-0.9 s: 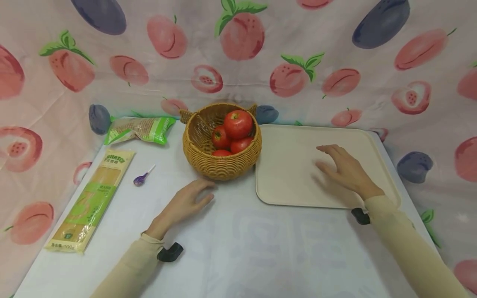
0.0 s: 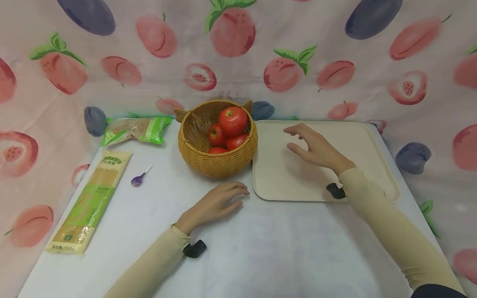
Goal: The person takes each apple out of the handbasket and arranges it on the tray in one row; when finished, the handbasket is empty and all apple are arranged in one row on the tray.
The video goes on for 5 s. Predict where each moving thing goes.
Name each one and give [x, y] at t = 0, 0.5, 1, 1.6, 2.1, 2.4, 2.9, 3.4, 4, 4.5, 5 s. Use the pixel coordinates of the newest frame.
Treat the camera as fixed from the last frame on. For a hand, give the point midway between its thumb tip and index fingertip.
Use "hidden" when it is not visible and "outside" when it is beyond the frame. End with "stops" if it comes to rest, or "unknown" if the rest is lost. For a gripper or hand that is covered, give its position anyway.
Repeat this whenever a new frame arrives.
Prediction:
red apple: [233, 121] [233, 121] [233, 121] [233, 121] [233, 121] [233, 121] [232, 122] [233, 115] [240, 110] [249, 108] [258, 109]
left hand: [245, 200] [255, 198] [264, 201] stops
right hand: [286, 140] [269, 132] [258, 124] [237, 115] [231, 120] [231, 121] [230, 121] [231, 114] [238, 109] [249, 107] [258, 107]

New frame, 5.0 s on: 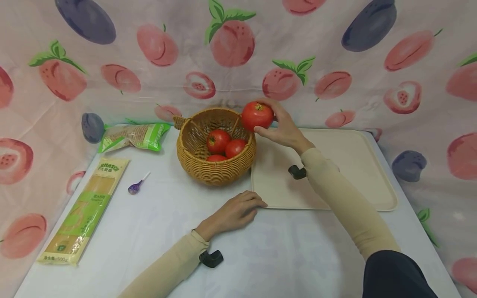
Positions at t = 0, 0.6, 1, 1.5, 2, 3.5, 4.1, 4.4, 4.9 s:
red apple: [257, 117] [266, 121] [273, 128] [276, 138] [278, 146] [277, 154] stops
right hand: [257, 115] [266, 120] [273, 126] [276, 136] [278, 144] [276, 152] [279, 147] [278, 143] [273, 136]

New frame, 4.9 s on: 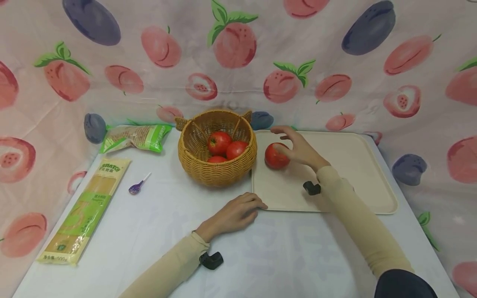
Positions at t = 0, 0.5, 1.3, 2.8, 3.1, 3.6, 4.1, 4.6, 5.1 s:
right hand: [274, 138] [261, 137] [253, 136] [231, 146] [229, 146] [230, 148] [228, 147] [226, 150] [225, 146]

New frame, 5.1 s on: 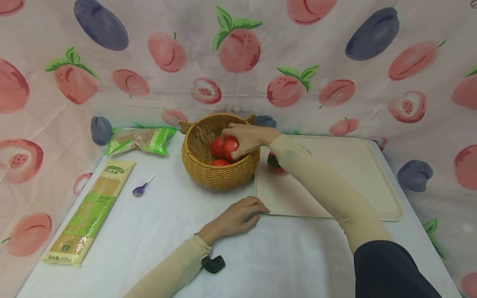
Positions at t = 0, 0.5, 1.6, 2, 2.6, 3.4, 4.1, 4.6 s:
red apple: [233, 147] [231, 143] [235, 133] [241, 128] [255, 125] [275, 128] [289, 134] [296, 139]
right hand: [228, 149] [226, 143] [234, 127] [243, 123] [252, 121] [277, 122] [292, 127] [299, 134]

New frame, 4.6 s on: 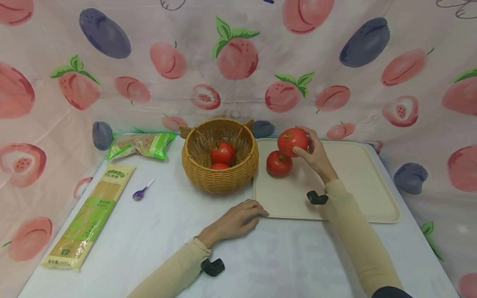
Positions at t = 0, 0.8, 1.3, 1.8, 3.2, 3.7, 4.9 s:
red apple: [293, 142] [300, 149] [305, 156] [306, 159] stops
right hand: [296, 137] [305, 145] [311, 151] [312, 157] [309, 149] [293, 145] [256, 141]

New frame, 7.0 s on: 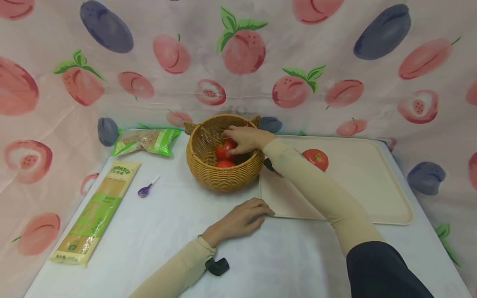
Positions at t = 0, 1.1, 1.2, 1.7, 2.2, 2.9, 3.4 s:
red apple: [227, 151] [226, 152] [227, 152] [226, 150] [222, 142] [227, 135] [236, 133]
right hand: [225, 147] [227, 150] [227, 150] [226, 150] [220, 143] [225, 133] [235, 130]

